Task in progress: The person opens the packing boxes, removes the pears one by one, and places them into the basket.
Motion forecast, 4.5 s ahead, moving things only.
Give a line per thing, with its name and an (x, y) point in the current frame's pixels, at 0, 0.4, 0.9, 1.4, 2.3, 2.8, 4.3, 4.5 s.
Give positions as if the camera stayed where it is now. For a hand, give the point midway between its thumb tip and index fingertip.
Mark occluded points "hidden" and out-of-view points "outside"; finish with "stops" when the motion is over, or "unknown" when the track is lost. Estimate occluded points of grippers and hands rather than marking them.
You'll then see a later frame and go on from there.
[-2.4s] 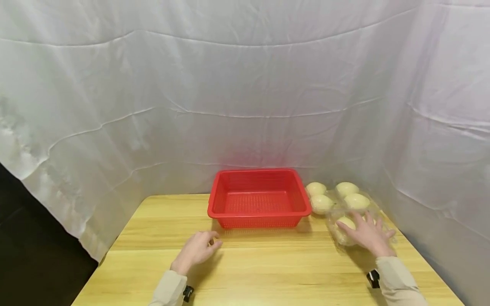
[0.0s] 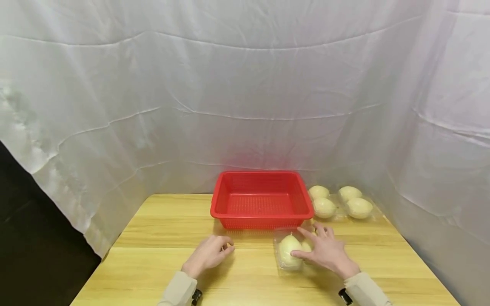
clear plastic clamshell box: (303, 251) (295, 249) (282, 249) (281, 251) (276, 254) (274, 255) (271, 257) (270, 257)
yellow pear: (309, 248) (302, 250) (292, 251) (289, 254) (281, 260) (278, 260) (271, 266) (267, 267)
yellow pear: (290, 252) (280, 249) (270, 246) (268, 247) (265, 247) stops
left hand: (235, 247) (242, 252) (256, 252) (258, 250) (252, 245) (254, 246) (253, 237) (252, 235)
right hand: (297, 239) (290, 239) (282, 241) (282, 244) (268, 245) (267, 245) (260, 247) (253, 257)

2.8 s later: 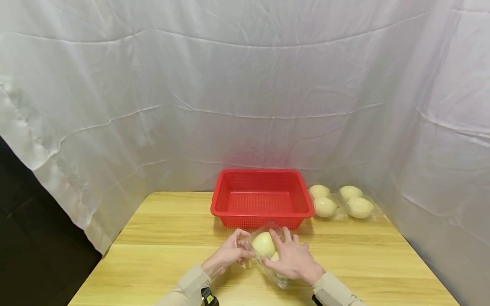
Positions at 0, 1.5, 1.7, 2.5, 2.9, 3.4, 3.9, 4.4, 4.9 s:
yellow pear: (278, 259) (270, 265) stops
left hand: (254, 245) (252, 235) (252, 233) (249, 234) (248, 245) (249, 255) (251, 263) (252, 271) (252, 273)
right hand: (267, 243) (260, 246) (253, 256) (253, 263) stops

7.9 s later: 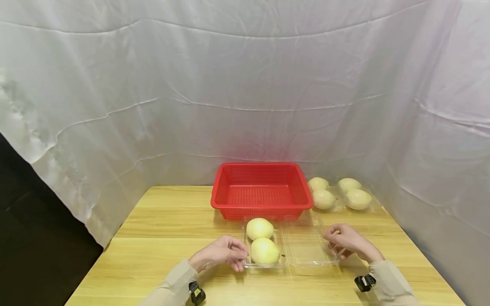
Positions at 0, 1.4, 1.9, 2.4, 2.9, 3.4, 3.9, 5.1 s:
yellow pear: (265, 252) (265, 252) (265, 252) (265, 252) (265, 252) (267, 250) (267, 248) (263, 232)
left hand: (249, 257) (245, 238) (246, 239) (247, 238) (265, 241) (273, 251) (278, 251) (270, 230)
right hand: (325, 237) (296, 207) (296, 207) (292, 206) stops

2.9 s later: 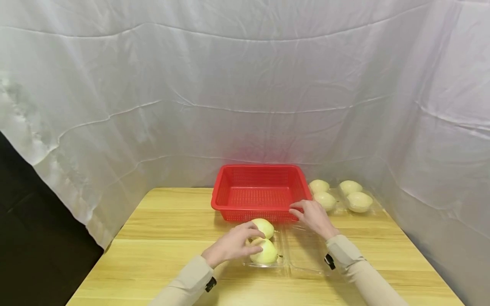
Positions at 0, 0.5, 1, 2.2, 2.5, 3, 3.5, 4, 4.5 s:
yellow pear: (264, 252) (266, 252) (267, 250) (262, 233) (257, 225) (240, 210) (230, 193) (234, 192) (236, 196)
left hand: (265, 243) (273, 253) (278, 253) (271, 232) (265, 220) (247, 201) (237, 186) (242, 189) (245, 193)

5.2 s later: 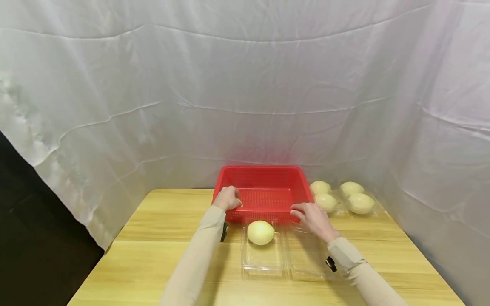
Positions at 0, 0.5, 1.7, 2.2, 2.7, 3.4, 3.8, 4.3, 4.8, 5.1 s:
yellow pear: (260, 233) (260, 233) (260, 233) (260, 233) (259, 232) (259, 233) (258, 235) (261, 233) (265, 222) (264, 207)
left hand: (241, 201) (238, 198) (218, 197) stops
right hand: (292, 210) (292, 211) (278, 224) (264, 232) (261, 233) (257, 234) (257, 236) (259, 235) (264, 223) (262, 208)

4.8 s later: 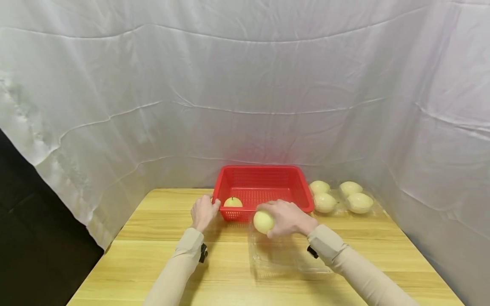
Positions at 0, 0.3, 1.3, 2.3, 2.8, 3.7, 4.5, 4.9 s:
yellow pear: (265, 221) (263, 207) (253, 193) (252, 200) (252, 202) stops
right hand: (264, 222) (262, 208) (252, 188) (249, 198) stops

